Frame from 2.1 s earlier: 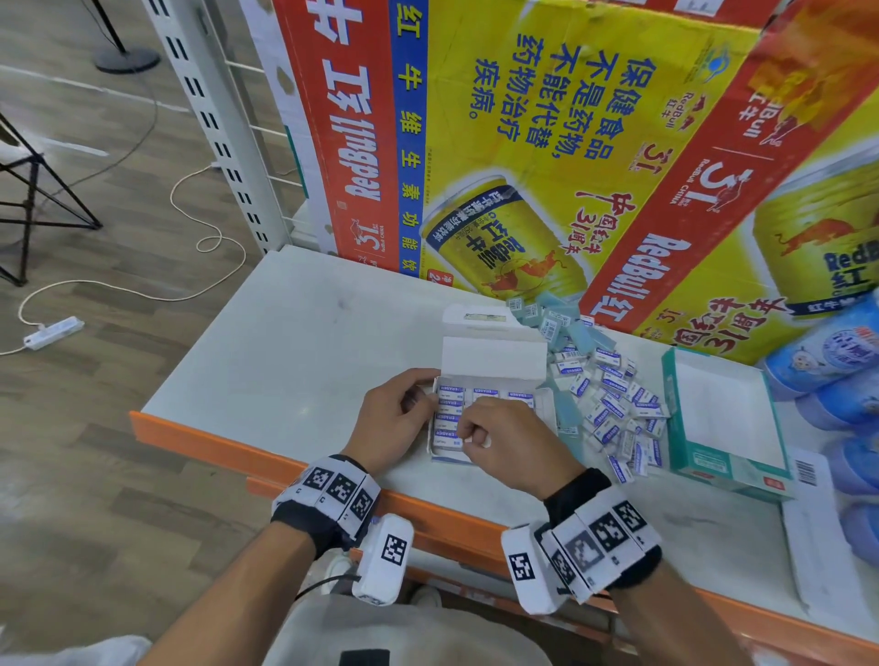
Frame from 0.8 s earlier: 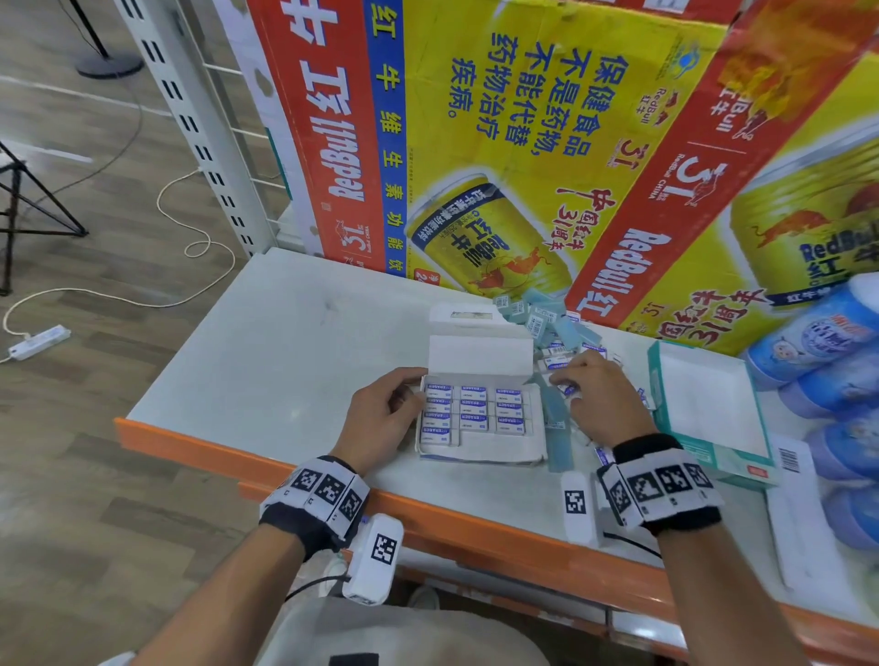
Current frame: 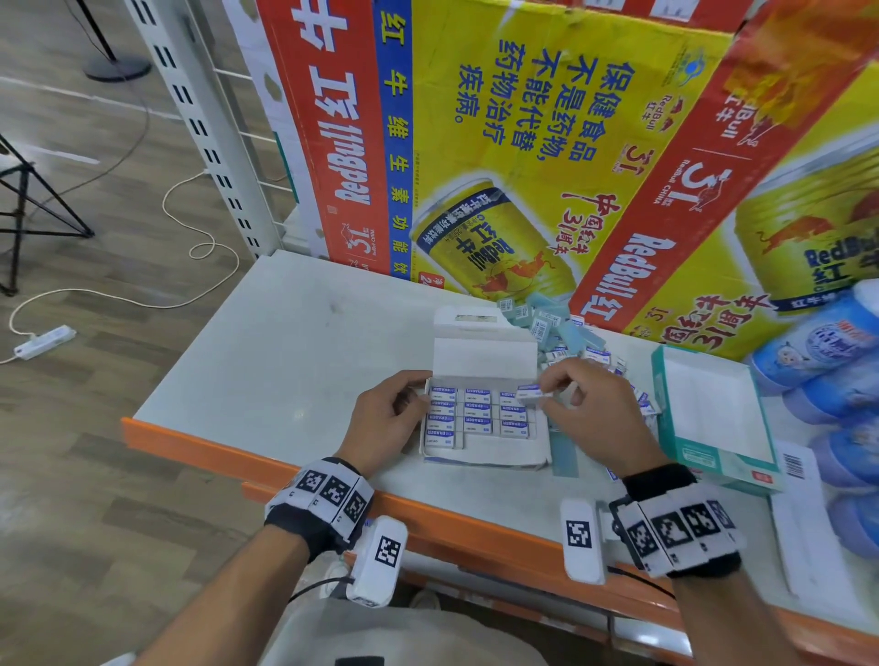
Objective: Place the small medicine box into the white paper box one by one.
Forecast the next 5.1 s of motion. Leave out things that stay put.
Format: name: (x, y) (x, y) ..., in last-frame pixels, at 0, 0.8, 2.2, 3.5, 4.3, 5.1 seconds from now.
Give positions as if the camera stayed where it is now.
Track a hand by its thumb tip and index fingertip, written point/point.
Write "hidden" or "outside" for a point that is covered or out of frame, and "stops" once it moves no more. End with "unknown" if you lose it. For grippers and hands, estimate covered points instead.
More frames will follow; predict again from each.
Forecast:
small white and blue medicine box: (530, 394) (478, 441) stops
small white and blue medicine box: hidden hidden (588, 423) (524, 426) (513, 445) (515, 444)
right hand: (545, 401)/(545, 394) (491, 441)/(489, 439) (573, 439)/(579, 416) (540, 431)/(537, 421) (523, 450)/(532, 448) (609, 393)/(597, 373)

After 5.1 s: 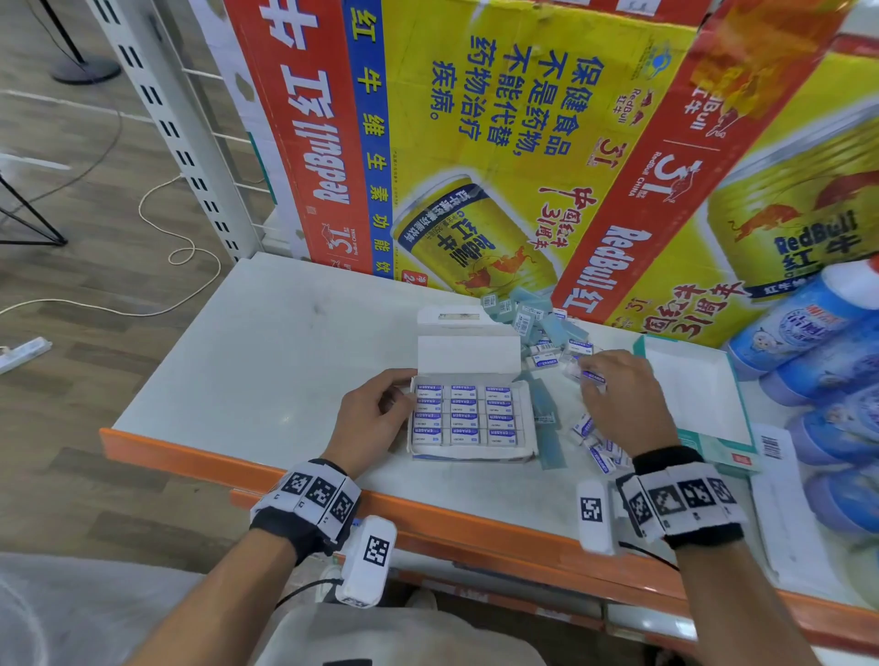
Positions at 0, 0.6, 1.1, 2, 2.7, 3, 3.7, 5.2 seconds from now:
small white and blue medicine box: (591, 376) (578, 373) (506, 393) (429, 447) stops
right hand: (592, 383)/(581, 365) (581, 384)/(566, 355) (515, 404)/(527, 399) (445, 443)/(434, 443) (427, 445)/(424, 453) (441, 432)/(431, 436) (566, 397)/(544, 364) (481, 448)/(491, 441)

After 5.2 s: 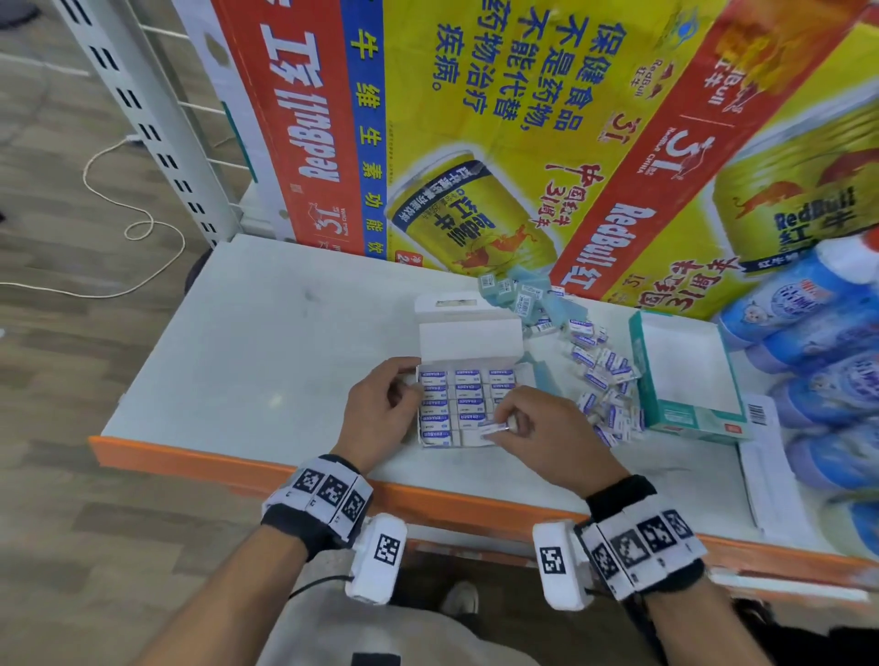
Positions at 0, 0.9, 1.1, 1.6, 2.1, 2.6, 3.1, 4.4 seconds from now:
small white and blue medicine box: (494, 428) (479, 440) (475, 438) (481, 444) stops
small white and blue medicine box: hidden hidden hidden (588, 359) (579, 352) (519, 387) (511, 433) (519, 442)
right hand: (491, 434)/(501, 427) (490, 427)/(489, 439) (485, 424)/(483, 434) (596, 369)/(583, 345) (574, 353)/(577, 340) (522, 392)/(537, 387) (531, 428)/(521, 430) (552, 389)/(549, 394)

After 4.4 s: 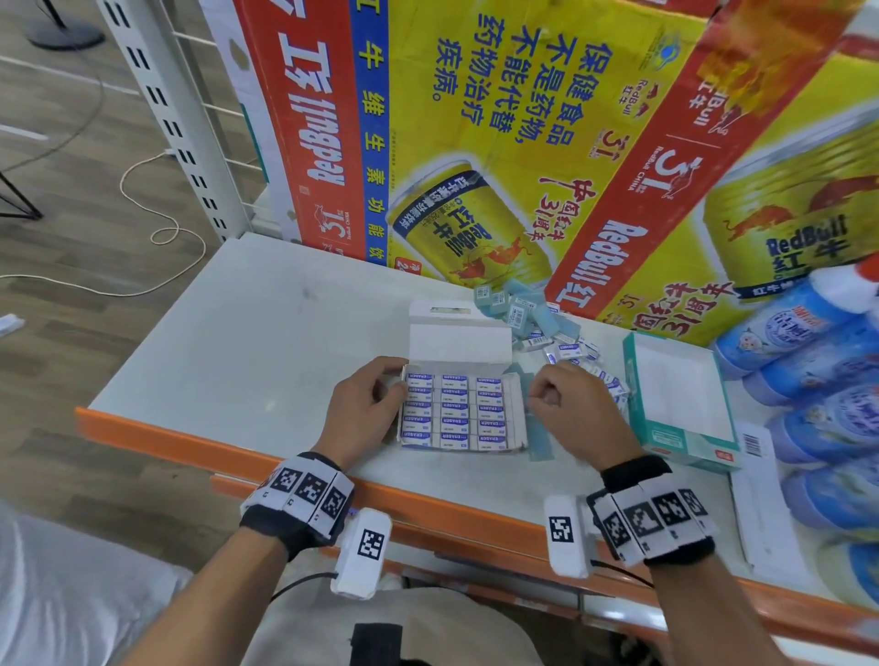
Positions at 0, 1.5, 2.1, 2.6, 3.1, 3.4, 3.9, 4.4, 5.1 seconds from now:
small white and blue medicine box: hidden (547, 382) (429, 380) stops
small white and blue medicine box: hidden hidden hidden hidden (537, 341) (534, 345) (551, 347) (550, 351) (469, 384)
right hand: (538, 399)/(534, 403) (544, 388)/(549, 378) (451, 383)/(446, 384) (444, 381)/(438, 384) (557, 352)/(542, 331) (543, 356)/(530, 337) (551, 355)/(548, 342) (544, 360)/(548, 342) (480, 386)/(469, 373)

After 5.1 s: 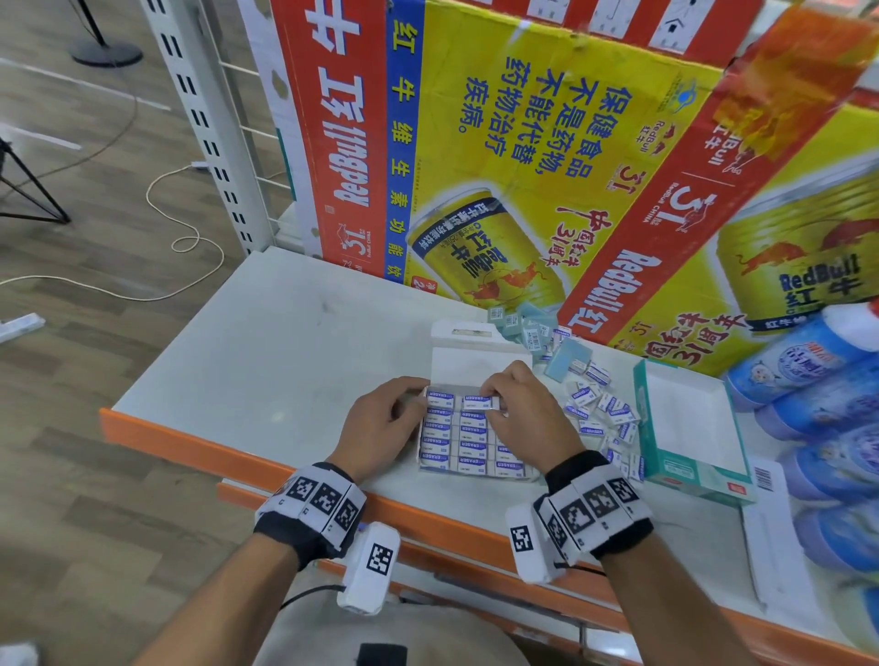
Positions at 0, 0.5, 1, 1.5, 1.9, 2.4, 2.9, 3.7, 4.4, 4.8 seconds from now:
small white and blue medicine box: hidden hidden hidden (590, 384) (526, 394) (512, 408) stops
small white and blue medicine box: hidden hidden hidden hidden hidden hidden hidden (581, 401) (585, 381) (527, 393)
right hand: (491, 406)/(481, 393) (490, 401)/(482, 396) (581, 385)/(564, 373) (581, 396)/(579, 377) (529, 402)/(525, 386) (521, 407)/(512, 391) (518, 407)/(511, 396) (598, 414)/(574, 394) (585, 398)/(575, 375) (531, 396)/(539, 388)

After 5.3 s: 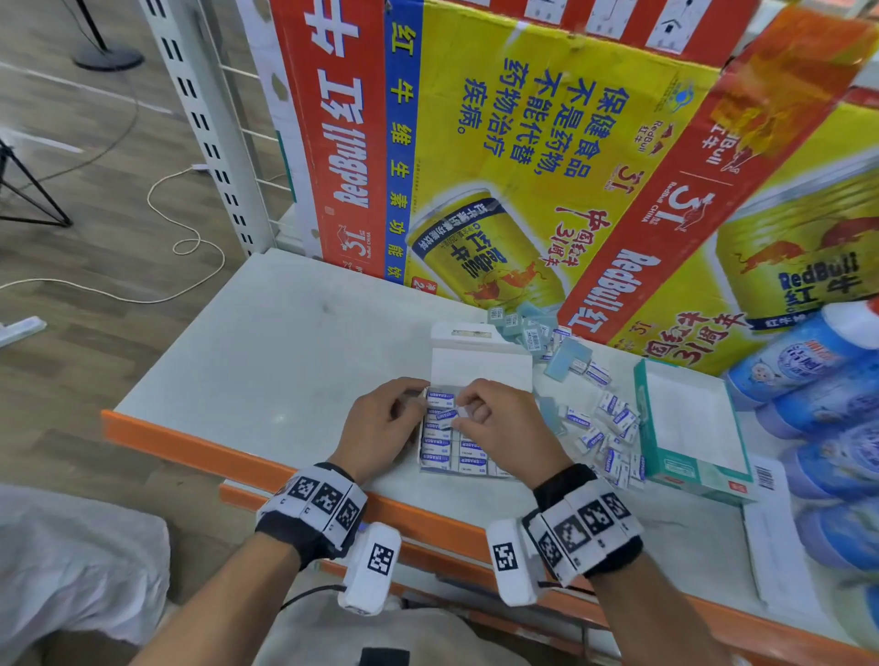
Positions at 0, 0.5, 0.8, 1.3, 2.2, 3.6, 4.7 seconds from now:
small white and blue medicine box: hidden hidden hidden hidden (566, 389) (477, 417) (476, 417)
right hand: (455, 419)/(459, 406) (456, 419)/(460, 413) (459, 415)/(455, 416) (580, 398)/(561, 388) (563, 390)/(570, 383) (498, 421)/(486, 419) (593, 452)/(586, 421)

